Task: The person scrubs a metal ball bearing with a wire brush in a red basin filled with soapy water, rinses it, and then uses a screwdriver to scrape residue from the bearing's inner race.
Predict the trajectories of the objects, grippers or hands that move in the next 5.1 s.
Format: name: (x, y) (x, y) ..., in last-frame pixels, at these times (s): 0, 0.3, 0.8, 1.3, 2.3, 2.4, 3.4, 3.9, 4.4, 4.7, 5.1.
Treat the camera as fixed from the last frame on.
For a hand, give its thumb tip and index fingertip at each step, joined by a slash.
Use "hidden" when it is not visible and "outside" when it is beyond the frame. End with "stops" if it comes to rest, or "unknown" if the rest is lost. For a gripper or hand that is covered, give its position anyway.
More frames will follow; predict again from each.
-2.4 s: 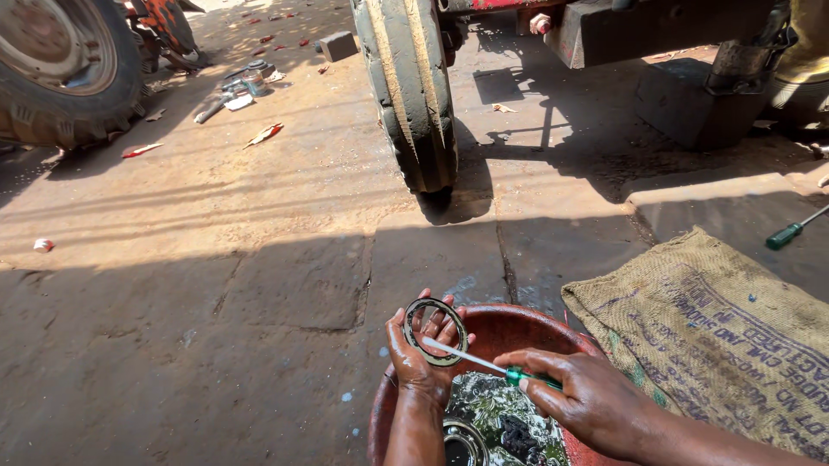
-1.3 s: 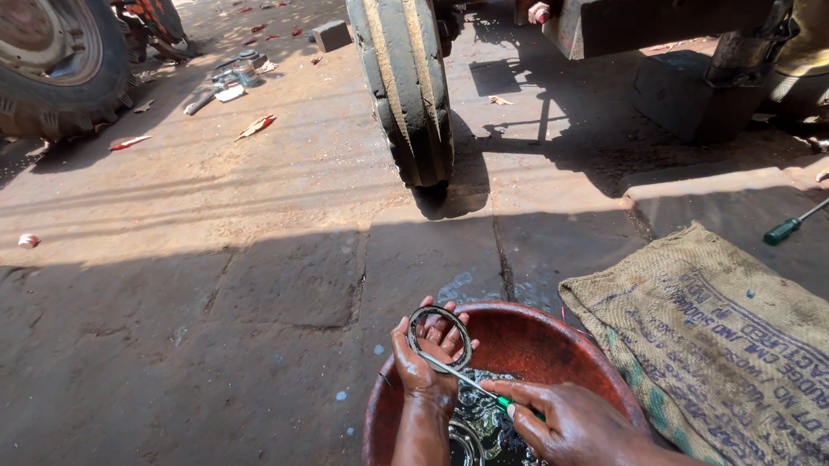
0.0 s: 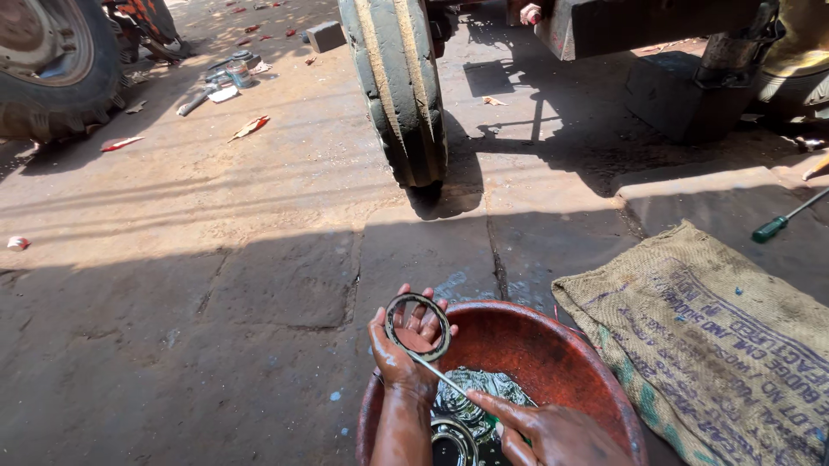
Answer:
metal bearing ring: (417, 328) (428, 322) (476, 328) (468, 323) (473, 314) (471, 321) (478, 322) (471, 314) (476, 322) (480, 342) (475, 334)
green-handled screwdriver: (453, 386) (468, 385) (477, 329) (462, 326) (465, 333) (471, 353) hidden hidden hidden hidden hidden
left hand: (378, 310)/(407, 286) (388, 304)/(418, 280) (444, 301)/(477, 286) (432, 294)/(462, 277) (433, 299)/(460, 279) (434, 298)/(459, 279) (436, 303)/(463, 285) (440, 304)/(465, 285) (450, 310)/(475, 294) (451, 313)/(476, 298) (441, 308)/(467, 291)
right hand: (504, 430)/(472, 384) (492, 422)/(467, 370) (495, 352)/(479, 326) (486, 351)/(467, 329) (480, 355)/(459, 323) (479, 362)/(462, 332) (488, 358)/(468, 335) (485, 359)/(468, 338) (493, 365)/(477, 345) (486, 372)/(466, 346) (486, 368)/(470, 345)

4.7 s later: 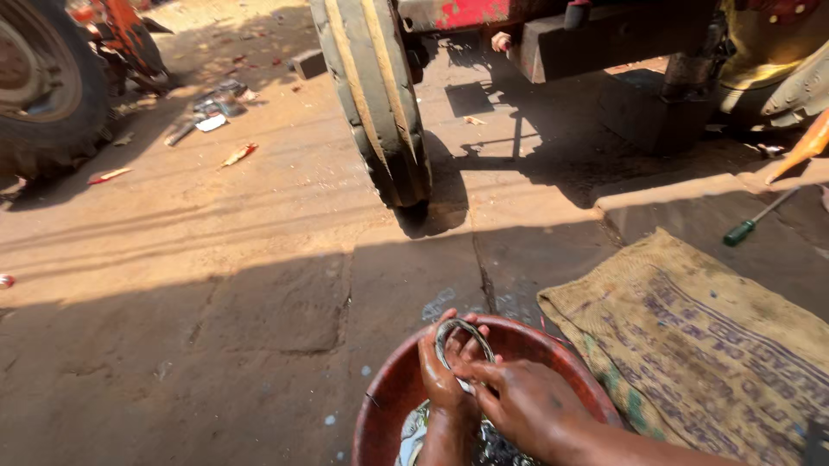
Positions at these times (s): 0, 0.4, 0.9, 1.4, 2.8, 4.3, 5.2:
metal bearing ring: (464, 351) (458, 342) (467, 349) (467, 341) (469, 341) (431, 316) (447, 321)
left hand: (434, 324)/(458, 308) (424, 319)/(449, 301) (430, 318)/(459, 302) (435, 318)/(464, 302) (431, 314)/(459, 302) (396, 288)/(420, 278) (410, 292)/(435, 277)
right hand: (468, 380)/(448, 355) (467, 376)/(451, 354) (472, 378)/(453, 355) (471, 376)/(455, 352) (468, 362)/(458, 346) (454, 364)/(440, 346) (451, 348)/(438, 330)

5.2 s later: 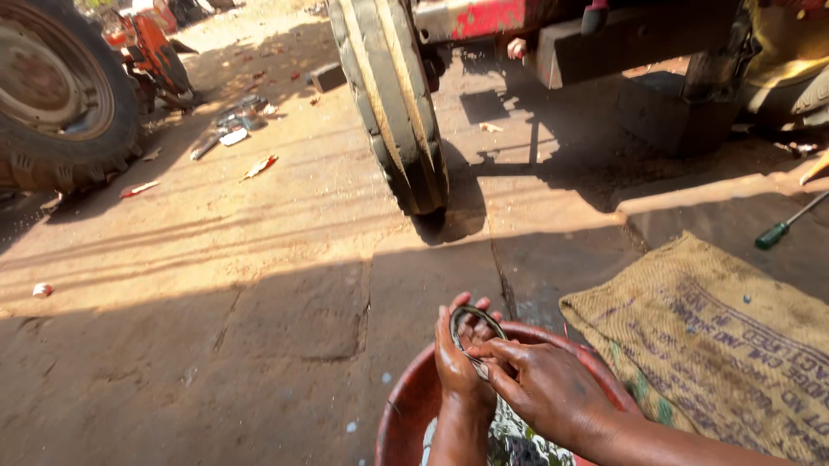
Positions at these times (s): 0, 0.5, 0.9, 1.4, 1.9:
left hand: (440, 309)/(464, 293) (448, 305)/(469, 289) (450, 311)/(473, 293) (456, 313)/(476, 296) (456, 317)/(478, 299)

